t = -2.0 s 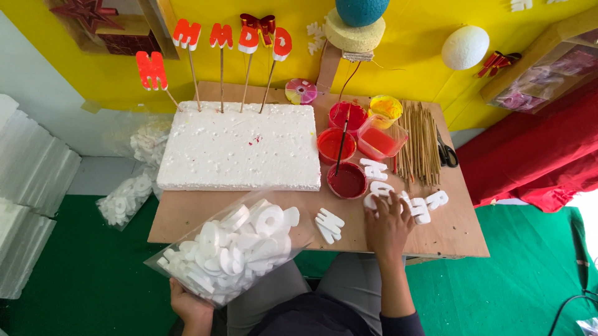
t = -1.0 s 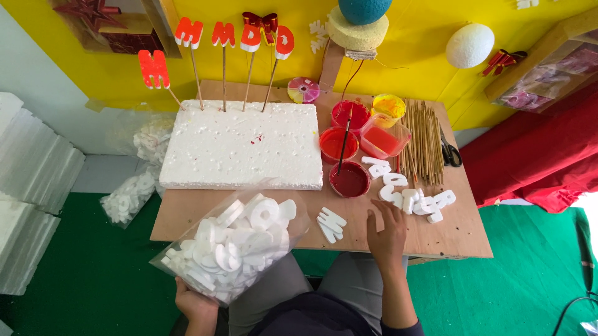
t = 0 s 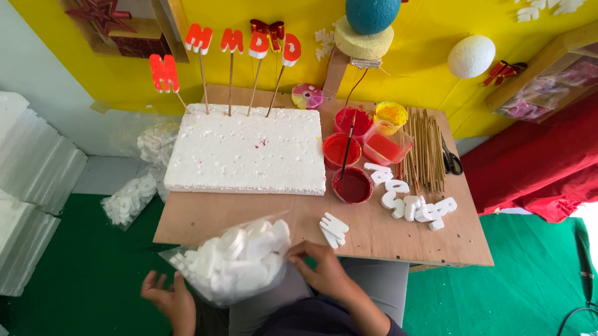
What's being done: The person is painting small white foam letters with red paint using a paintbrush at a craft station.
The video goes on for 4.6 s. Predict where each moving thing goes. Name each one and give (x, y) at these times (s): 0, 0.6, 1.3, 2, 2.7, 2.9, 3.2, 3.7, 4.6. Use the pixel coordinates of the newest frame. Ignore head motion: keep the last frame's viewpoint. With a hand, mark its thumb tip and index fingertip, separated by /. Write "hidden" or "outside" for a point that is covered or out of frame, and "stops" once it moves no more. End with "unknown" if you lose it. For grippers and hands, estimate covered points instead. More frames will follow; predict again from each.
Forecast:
clear plastic bag of foam letters: (234, 259) (174, 288) (141, 272) (137, 291) (177, 274) (180, 277) (185, 277) (185, 277) (193, 268)
left hand: (177, 273)/(160, 272) (216, 300)/(151, 303) (152, 293)/(118, 294) (148, 298)/(134, 289) (183, 297)/(184, 291) (190, 292)/(188, 288) (197, 297)/(196, 287) (196, 291)/(196, 289) (144, 274)/(130, 274)
right hand: (292, 258)/(288, 257) (212, 273)/(212, 273) (156, 308)/(149, 307) (217, 296)/(210, 298) (224, 297)/(216, 298) (224, 295)/(217, 297) (224, 295)/(217, 297) (224, 294)/(217, 295) (281, 259)/(276, 255)

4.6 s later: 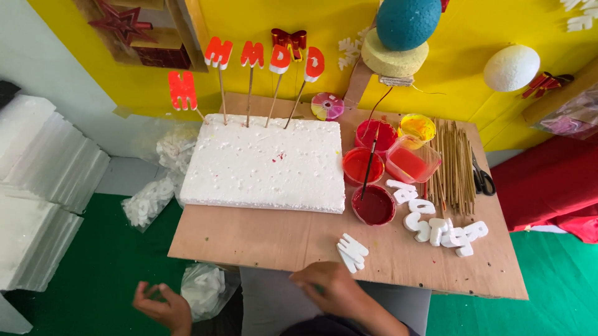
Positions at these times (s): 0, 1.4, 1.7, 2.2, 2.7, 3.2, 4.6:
white foam letter M: (349, 259) (337, 215) (343, 205) (341, 202) (339, 160) (349, 172) (335, 183)
white foam letter M: (353, 247) (343, 210) (350, 201) (382, 210) (394, 244) hidden hidden
left hand: (161, 284)/(148, 283) (328, 214)/(343, 199) (336, 204)/(349, 188) (325, 187)/(350, 184) (329, 154)/(338, 142) (350, 186)/(340, 168) (325, 165)/(351, 176)
right hand: (299, 282)/(293, 277) (336, 223)/(342, 202) (344, 215)/(348, 192) (378, 226)/(384, 205) (402, 255)/(392, 232) (375, 205)/(368, 187) (361, 183)/(355, 173)

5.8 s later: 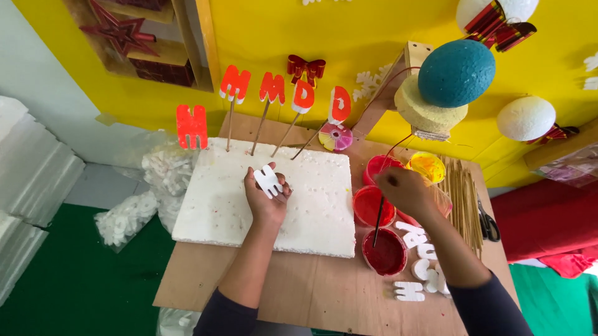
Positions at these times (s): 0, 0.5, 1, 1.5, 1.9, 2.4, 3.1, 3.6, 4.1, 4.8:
white foam letter M: (268, 181) (292, 192) (304, 197) (301, 200) (304, 201) (307, 202) (309, 203) (310, 204) (310, 204) (316, 200)
black paintbrush: (379, 213) (379, 209) (432, 201) (449, 225) (447, 227) (436, 225) (421, 215) (421, 215) (420, 214) (431, 211)
left hand: (248, 169)/(272, 166) (277, 174)/(300, 178) (292, 176)/(315, 183) (290, 179)/(315, 183) (294, 184)/(316, 185) (297, 184)/(317, 185) (302, 186)/(318, 185) (303, 188)/(319, 185) (302, 193)/(318, 186) (308, 189)/(324, 183)
right hand: (377, 180)/(376, 183) (393, 210)/(376, 209) (432, 220)/(428, 212) (446, 224)/(443, 222) (453, 226)/(448, 225) (441, 220)/(438, 220) (408, 215)/(409, 211) (408, 215)/(409, 210) (409, 216)/(410, 210) (430, 210)/(429, 207)

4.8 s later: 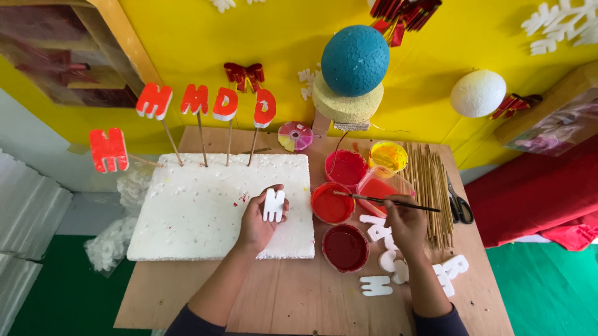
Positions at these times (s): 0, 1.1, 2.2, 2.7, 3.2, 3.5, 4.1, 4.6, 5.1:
white foam letter M: (274, 204) (300, 193) (308, 193) stops
black paintbrush: (387, 202) (378, 198) (367, 198) (367, 196) (375, 197) (372, 196) (366, 200) (367, 200) (372, 199)
left hand: (264, 195)/(281, 186) (292, 180)/(311, 176) stops

